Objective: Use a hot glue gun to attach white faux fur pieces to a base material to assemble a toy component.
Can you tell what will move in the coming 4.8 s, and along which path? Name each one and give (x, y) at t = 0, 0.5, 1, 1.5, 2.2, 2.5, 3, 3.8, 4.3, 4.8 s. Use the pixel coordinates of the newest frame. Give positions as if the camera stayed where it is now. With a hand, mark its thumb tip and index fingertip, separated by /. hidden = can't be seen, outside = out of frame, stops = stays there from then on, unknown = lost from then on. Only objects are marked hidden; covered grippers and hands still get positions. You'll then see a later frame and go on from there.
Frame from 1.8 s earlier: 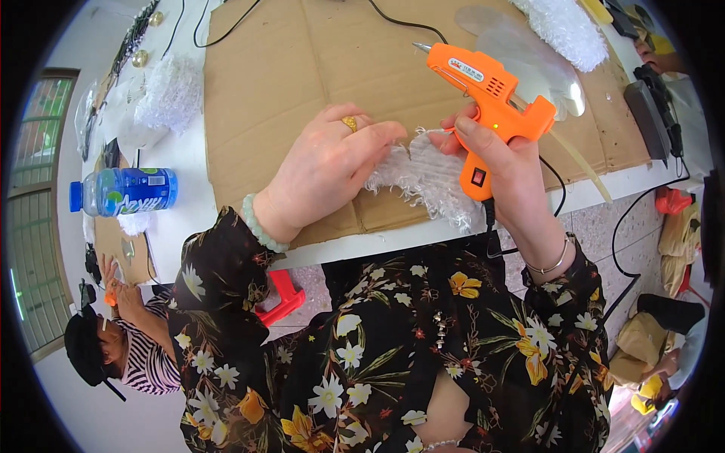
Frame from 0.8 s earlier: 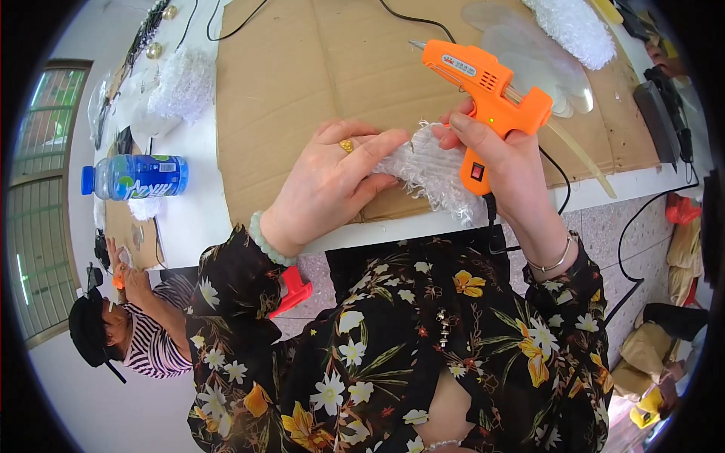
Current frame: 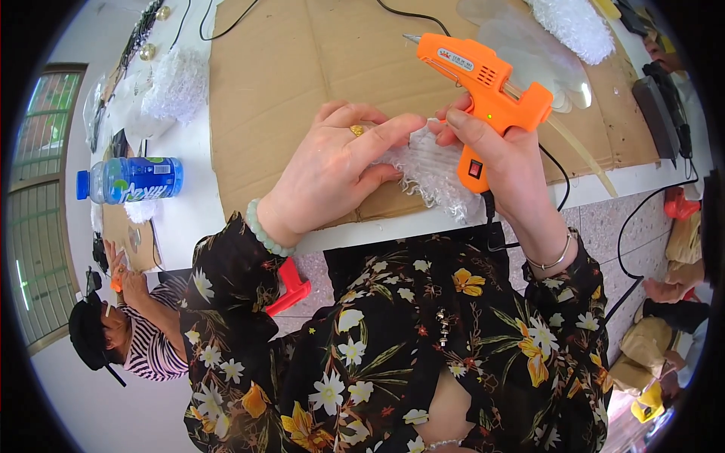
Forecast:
orange hot glue gun: (489, 85) (489, 84) (483, 83) (481, 82) (483, 74) (551, 75) (503, 133) (492, 137) (495, 131) (501, 126)
white faux fur piece: (431, 166) (425, 163) (419, 163) (420, 162) (416, 157) (418, 153) (424, 151) (420, 153) (421, 152) (418, 144)
left hand: (391, 169)/(420, 122) (328, 151)/(293, 88) (357, 186)/(345, 144) (356, 216)/(341, 169) (351, 139)/(348, 108) (305, 119)/(297, 87) (402, 199)/(421, 177) (417, 200)/(432, 174) (416, 202)/(434, 177) (415, 205)/(439, 177)
right hand: (456, 114)/(452, 107) (456, 116)/(453, 109) (452, 117)/(449, 109) (449, 115)/(448, 108) (449, 107)/(447, 100) (513, 100)/(500, 86) (489, 184)/(486, 167) (483, 180)/(488, 168) (488, 173)/(494, 159) (491, 171)/(500, 152)

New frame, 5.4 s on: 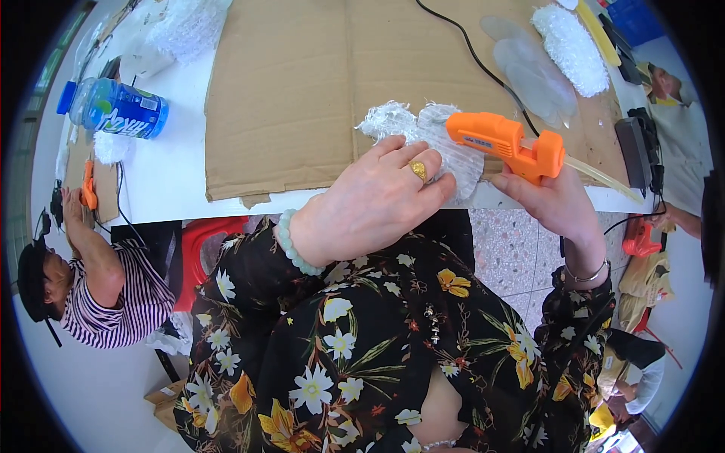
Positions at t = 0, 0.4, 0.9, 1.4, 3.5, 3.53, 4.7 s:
orange hot glue gun: (512, 143) (510, 142) (517, 138) (528, 140) (524, 110) (525, 112) hidden
white faux fur piece: (442, 144) (440, 143) (442, 140) (443, 143) (433, 134) (435, 135) (427, 139)
left hand: (416, 199)/(446, 181) (418, 199)/(448, 182) (422, 195)/(445, 178) (422, 194)/(448, 178) (392, 76)/(421, 61) (385, 59)/(412, 43) (374, 124)/(408, 95)
right hand: (496, 183)/(509, 169) (495, 181)/(507, 170) (500, 172)/(512, 161) (514, 178)/(526, 167) (503, 120)/(481, 106) (504, 120)/(482, 106) unknown

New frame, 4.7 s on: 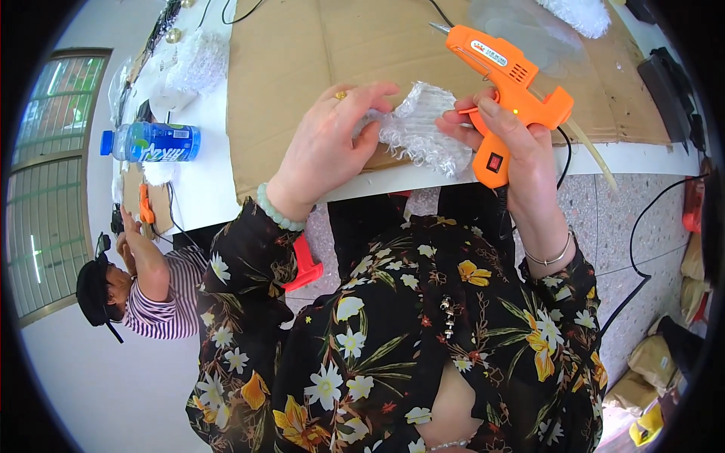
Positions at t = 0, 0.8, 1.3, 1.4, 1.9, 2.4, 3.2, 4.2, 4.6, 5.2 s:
orange hot glue gun: hidden (517, 84) (542, 71) (557, 73) (550, 73) (504, 51) (467, 77) (427, 86) (431, 81) (437, 73)
white faux fur piece: (417, 129) (414, 129) (422, 126) (424, 126) (360, 94) (360, 107) (368, 112) (372, 126) stops
left hand: (372, 123)/(394, 89) (323, 95)/(303, 57) (370, 140)/(374, 86) (373, 138)/(380, 84) (323, 122)/(320, 69) (367, 162)/(368, 121) (406, 177)/(415, 132) (420, 194)/(414, 153) stops

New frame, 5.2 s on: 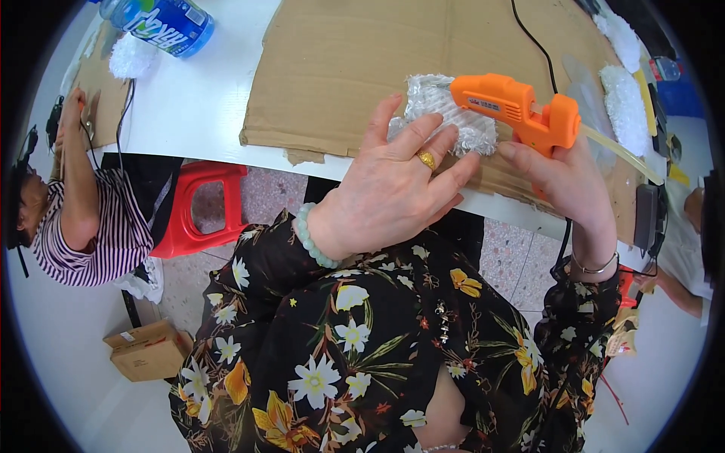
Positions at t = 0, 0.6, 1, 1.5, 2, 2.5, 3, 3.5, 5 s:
orange hot glue gun: (523, 110) (539, 115) (562, 90) (530, 90) (516, 85) (519, 87) (521, 89) stops
white faux fur piece: (438, 113) (439, 113) (436, 108) (413, 111) (409, 108) (410, 109) (410, 118) (410, 117) (416, 125)
left hand: (444, 194)/(474, 158) (442, 191)/(471, 156) (449, 191)/(474, 158) (400, 97)/(407, 47) (408, 107)/(420, 63) (427, 116)/(434, 49) (426, 127)/(436, 58) (422, 158)/(428, 84) (333, 88)/(338, 72)
right hand: (507, 149)/(512, 129) (524, 153)/(528, 133) (535, 114)/(522, 112) (509, 102)/(490, 96) (493, 97)/(477, 93) (492, 100)/(480, 98) (495, 101)/(482, 99) (497, 100)/(483, 99) (501, 104)/(491, 103)

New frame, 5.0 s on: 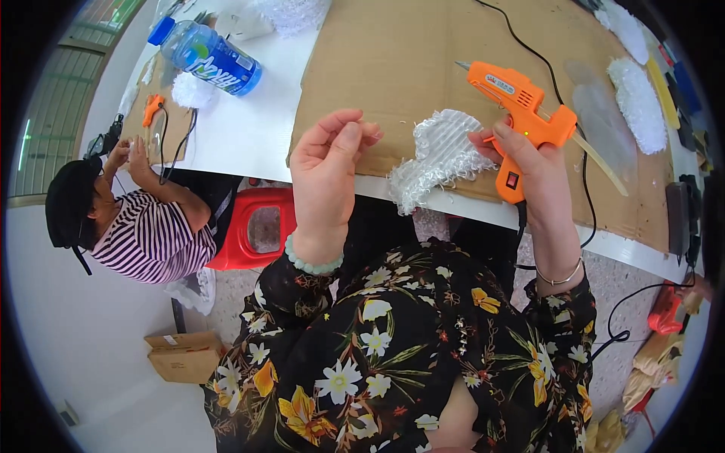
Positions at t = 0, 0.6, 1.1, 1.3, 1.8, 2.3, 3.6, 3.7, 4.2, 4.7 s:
orange hot glue gun: (526, 106) (536, 103) (573, 119) (574, 124) (572, 127) hidden (548, 144) (538, 149) (526, 157) (537, 146)
white faux fur piece: (441, 153) (439, 149) (437, 147) (437, 147) (437, 147) (437, 147) (479, 153) (481, 154) stops
left hand: (353, 126)/(358, 112) (378, 138)/(373, 130) (360, 121)/(354, 109) (346, 104)/(327, 59) (241, 108)/(247, 99) (181, 179)/(165, 161) (465, 246)/(494, 197) (469, 247)/(494, 197) (473, 241)/(497, 198) (470, 238)/(497, 199)
right hand: (503, 125)/(497, 126) (511, 122)/(504, 121) (549, 136)/(537, 122) (551, 140)/(539, 126) (550, 146)/(542, 140) unknown

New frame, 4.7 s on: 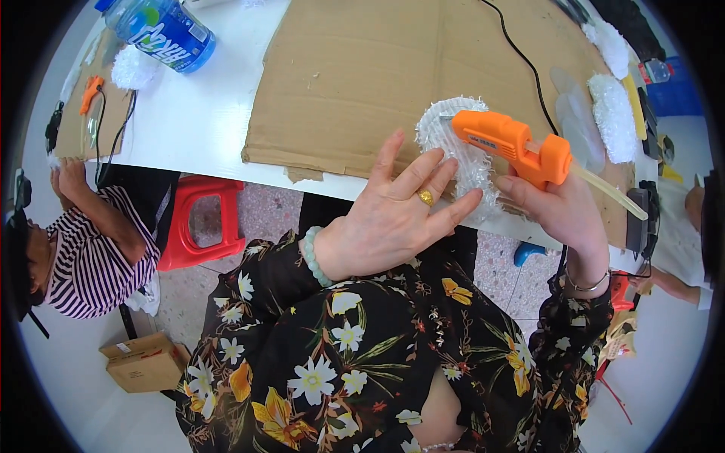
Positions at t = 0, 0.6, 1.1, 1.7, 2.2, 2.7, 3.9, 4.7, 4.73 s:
orange hot glue gun: (519, 145) (519, 144) (525, 142) (544, 139) (547, 142) (551, 147) (532, 122) (518, 121) (517, 120)
white faux fur piece: (458, 145) (459, 145) (460, 145) (460, 145) (459, 144) (461, 144) (444, 128) (439, 128) (439, 128)
left hand: (441, 231)/(474, 195) (438, 229)/(473, 195) (441, 220)/(469, 194) (443, 220)/(468, 194) (440, 225)/(472, 192) (440, 224)/(471, 192) (423, 213)/(453, 168) (433, 172)/(415, 95) (431, 169)/(412, 92)
right hand: (503, 186)/(512, 170) (505, 182)/(514, 165) (507, 185)/(518, 170) (522, 176)/(533, 168) (530, 180)/(543, 171) (534, 184)/(549, 176) (514, 132)/(495, 124) (497, 135)/(486, 130) (495, 136)/(485, 130)

